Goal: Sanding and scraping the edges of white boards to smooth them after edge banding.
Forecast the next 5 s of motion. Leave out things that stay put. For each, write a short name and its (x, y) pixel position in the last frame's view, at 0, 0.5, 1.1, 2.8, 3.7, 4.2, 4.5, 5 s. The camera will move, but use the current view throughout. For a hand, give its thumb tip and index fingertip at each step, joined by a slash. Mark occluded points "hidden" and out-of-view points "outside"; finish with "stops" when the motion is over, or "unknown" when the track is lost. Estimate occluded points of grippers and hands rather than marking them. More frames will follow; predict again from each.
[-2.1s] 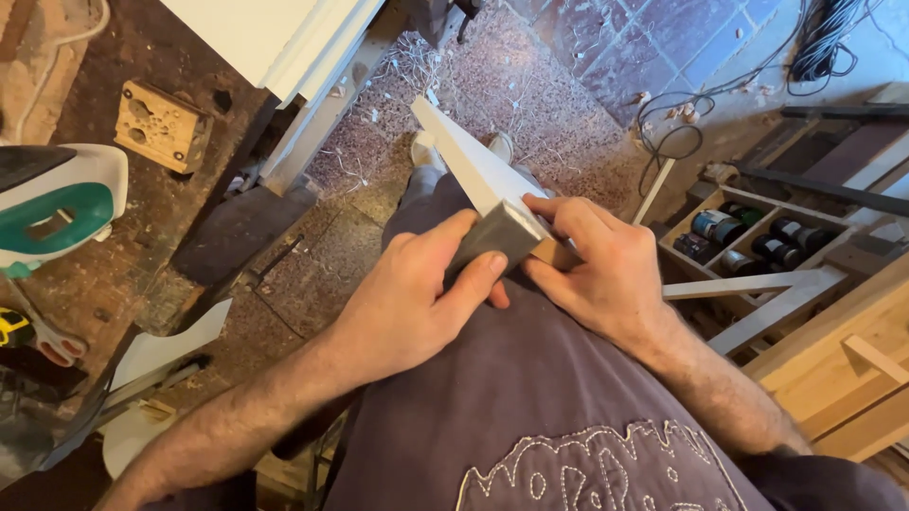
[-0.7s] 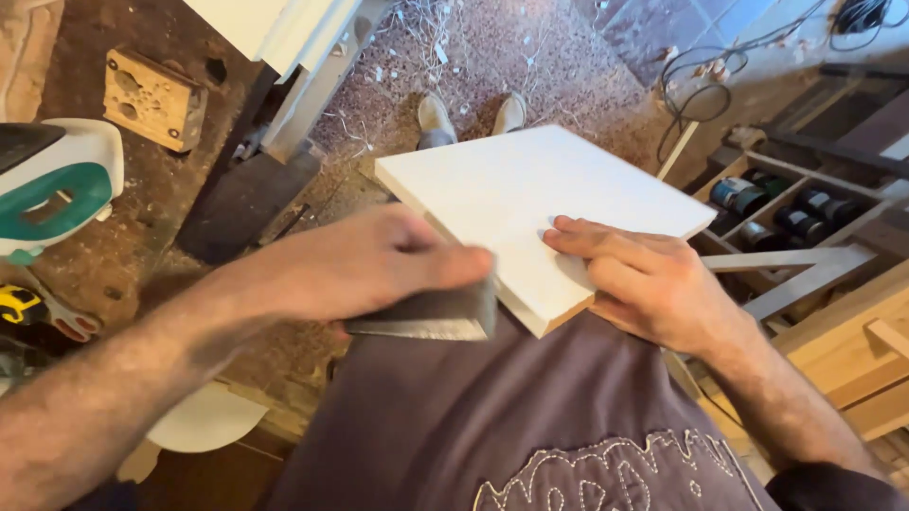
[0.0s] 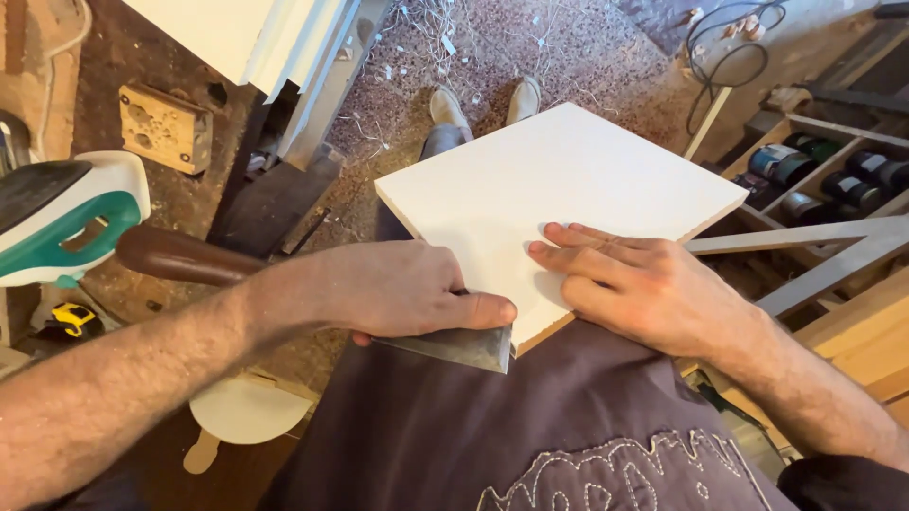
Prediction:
wide chisel with brown wooden handle: (405, 341) (418, 327) (391, 383) outside outside (501, 508) (511, 475) (641, 482)
white edge-banded board: (554, 210) (554, 210) (514, 162) (256, 482) outside outside outside (620, 496)
left hand: (514, 311)/(417, 336) (505, 271)/(432, 326) (407, 299)/(499, 286) outside outside outside (543, 483)/(506, 476) (667, 496)/(620, 485)
right hand: (567, 287)/(585, 291) (579, 283)/(573, 270) (617, 198)/(629, 152) (259, 366)/(187, 398) outside outside outside (582, 495)/(585, 483)

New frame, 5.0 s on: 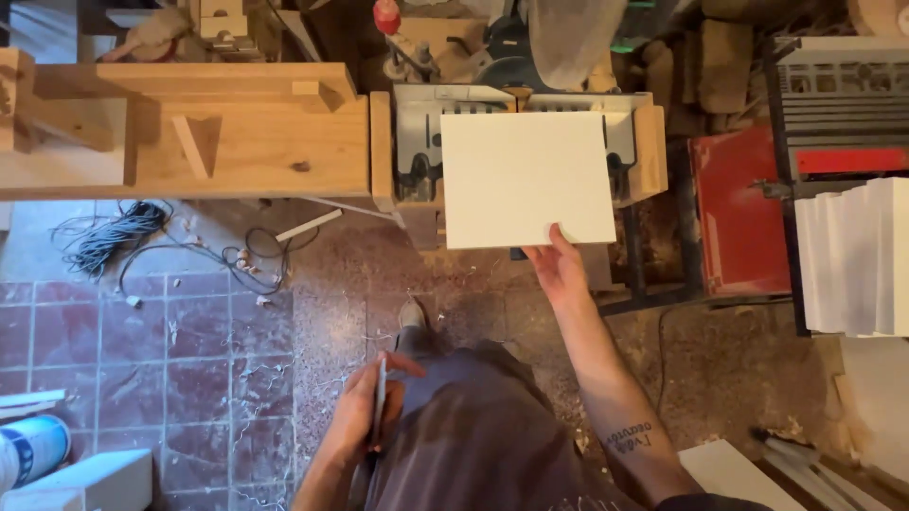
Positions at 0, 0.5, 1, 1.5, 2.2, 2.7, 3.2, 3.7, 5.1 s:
wide chisel with brown wooden handle: (378, 412) (306, 358) (334, 385) (333, 461) outside outside outside outside hidden
white edge-banded board: (527, 180) (531, 173) (484, 186) (435, 211) (177, 438) outside outside outside outside
left hand: (383, 353)/(421, 376) (309, 300)/(352, 327) (317, 338)/(356, 344) (295, 428)/(337, 416) outside outside outside outside unknown
right hand: (553, 226)/(546, 219) (542, 211)/(545, 210) (486, 224)/(483, 222) (456, 267)/(448, 253) outside/(182, 500) outside outside outside outside

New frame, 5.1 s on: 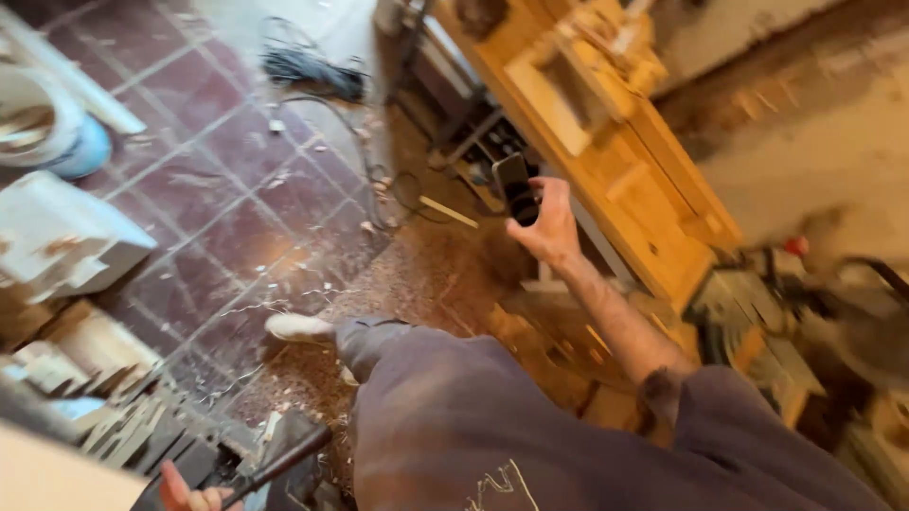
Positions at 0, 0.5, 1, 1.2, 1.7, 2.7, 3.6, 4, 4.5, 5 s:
wide chisel with brown wooden handle: hidden (275, 466) (346, 468) outside outside outside outside outside outside outside
white edge-banded board: (57, 476) (57, 476) (57, 476) (57, 476) outside outside outside outside stops
black smartphone: (516, 189) (649, 211) hidden hidden hidden hidden hidden hidden hidden hidden
right hand: (513, 225)/(537, 183) (623, 219)/(671, 227) unknown

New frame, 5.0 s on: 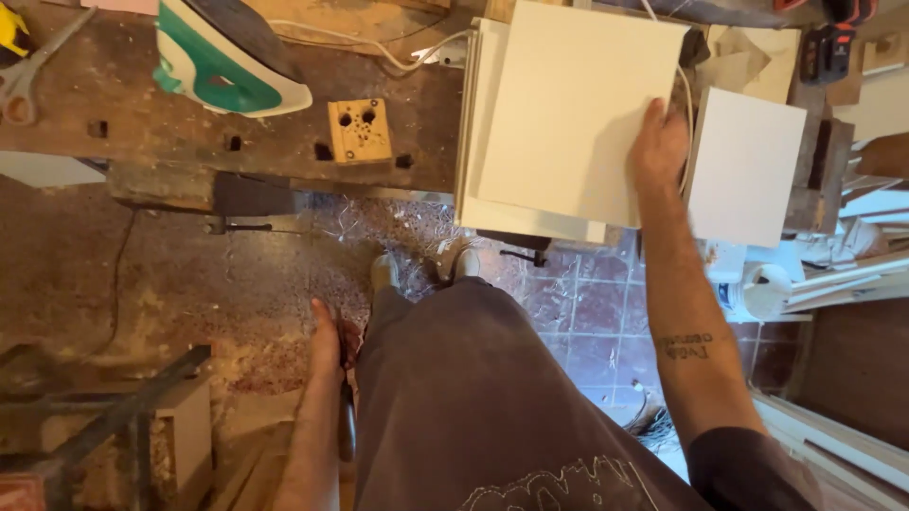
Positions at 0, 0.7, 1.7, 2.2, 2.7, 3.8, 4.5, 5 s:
wide chisel with brown wooden handle: (347, 383) (306, 261) (443, 332) (482, 320) (543, 286) (544, 410) (550, 388) (539, 384)
white edge-banded board: (579, 114) (603, 311) (624, 341) (617, 352) (619, 364) (578, 376) (552, 378) (544, 371)
left hand: (313, 298)/(356, 334) (293, 199)/(308, 218) (460, 322)/(445, 327) (502, 307)/(472, 316) (571, 279)/(536, 285) (562, 397)/(562, 383) (573, 385)/(572, 365) (559, 388)/(565, 383)
right hand: (657, 101)/(659, 106) (701, 265)/(695, 293) (700, 293)/(711, 320) (684, 303)/(700, 321) (697, 329)/(714, 330) (610, 450)/(640, 460) (578, 445)/(605, 451) (572, 446)/(594, 443)

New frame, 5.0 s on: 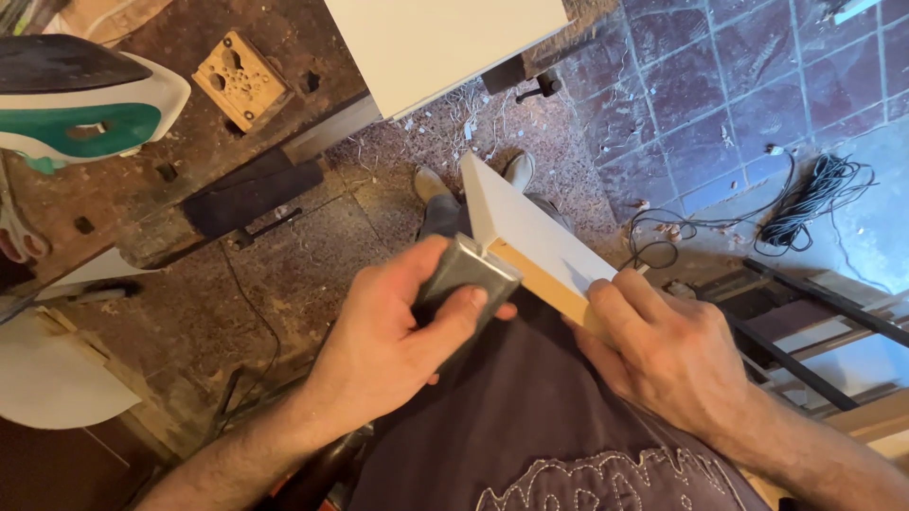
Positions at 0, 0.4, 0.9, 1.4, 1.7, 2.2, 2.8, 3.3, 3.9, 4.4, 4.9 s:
wide chisel with brown wooden handle: (452, 298) (442, 299) (416, 264) (377, 268) (396, 246) (451, 250) (421, 289) (450, 360) (453, 357) (464, 339) (502, 157)
white edge-banded board: (537, 241) (532, 242) (526, 249) (526, 242) (517, 247) (543, 263) (602, 220) (674, 211) (677, 218) (670, 237) (682, 256)
left hand: (476, 293)/(492, 277) (473, 310)/(477, 316) (480, 265)/(481, 249) (414, 273)/(424, 243) (463, 276)/(449, 237) (501, 273)/(488, 225) (470, 296)/(420, 196) (473, 339)/(481, 311) (473, 334)/(472, 340) (484, 311)/(448, 338) outside/(603, 58)
right hand: (580, 320)/(604, 307) (587, 312)/(601, 313) (574, 327)/(588, 317) (574, 332)/(587, 304) (554, 344)/(576, 319) (564, 376)/(577, 313) (668, 120)/(660, 150) (818, 112)/(836, 172) (815, 126)/(836, 168) (765, 138)/(818, 180) (802, 173)/(873, 164)

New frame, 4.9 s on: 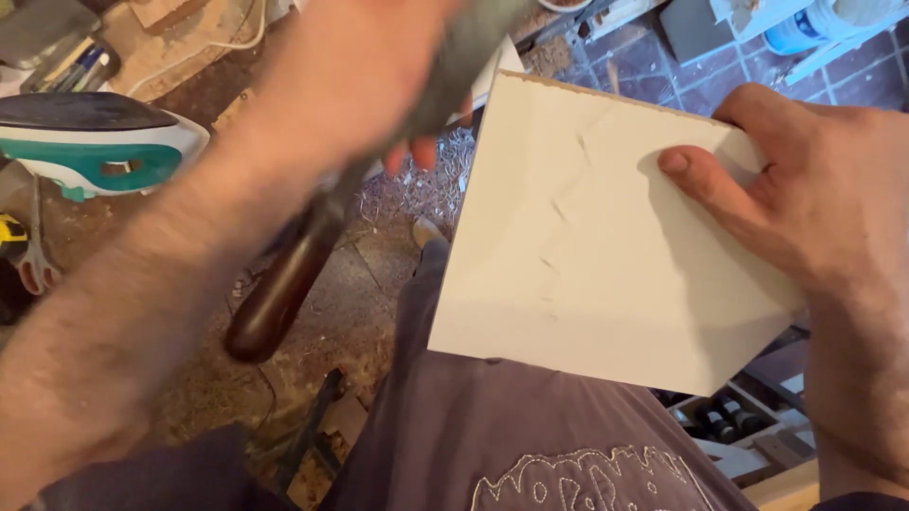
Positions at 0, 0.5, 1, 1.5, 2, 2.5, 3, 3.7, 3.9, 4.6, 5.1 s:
wide chisel with brown wooden handle: (412, 121) (444, 221) (477, 249) (471, 246) (471, 264) (402, 278) (415, 268) (406, 251) (404, 261) (408, 208) (484, 199)
white edge-banded board: (604, 234) (635, 241) (594, 264) (592, 260) (586, 265) (576, 279) (594, 279) (585, 267) (575, 258) outside outside
left hand: (460, 3)/(476, 49) (457, 174)/(470, 183) (501, 204)/(518, 212) (494, 200)/(508, 215) (497, 226)/(506, 243) (474, 251)/(446, 285) (499, 290)/(447, 318) (474, 213)/(494, 235) (446, 230)/(497, 275) (425, 163)/(459, 204) (472, 146)/(502, 164)
right hand: (674, 150)/(738, 145) (686, 284)/(725, 279) (619, 301)/(665, 307) (614, 295)/(662, 305) (601, 304)/(651, 305) (614, 345)/(643, 320) (620, 346)/(647, 318) (620, 328)/(650, 305) (625, 321)/(655, 298) (899, 15)/(862, 24) outside

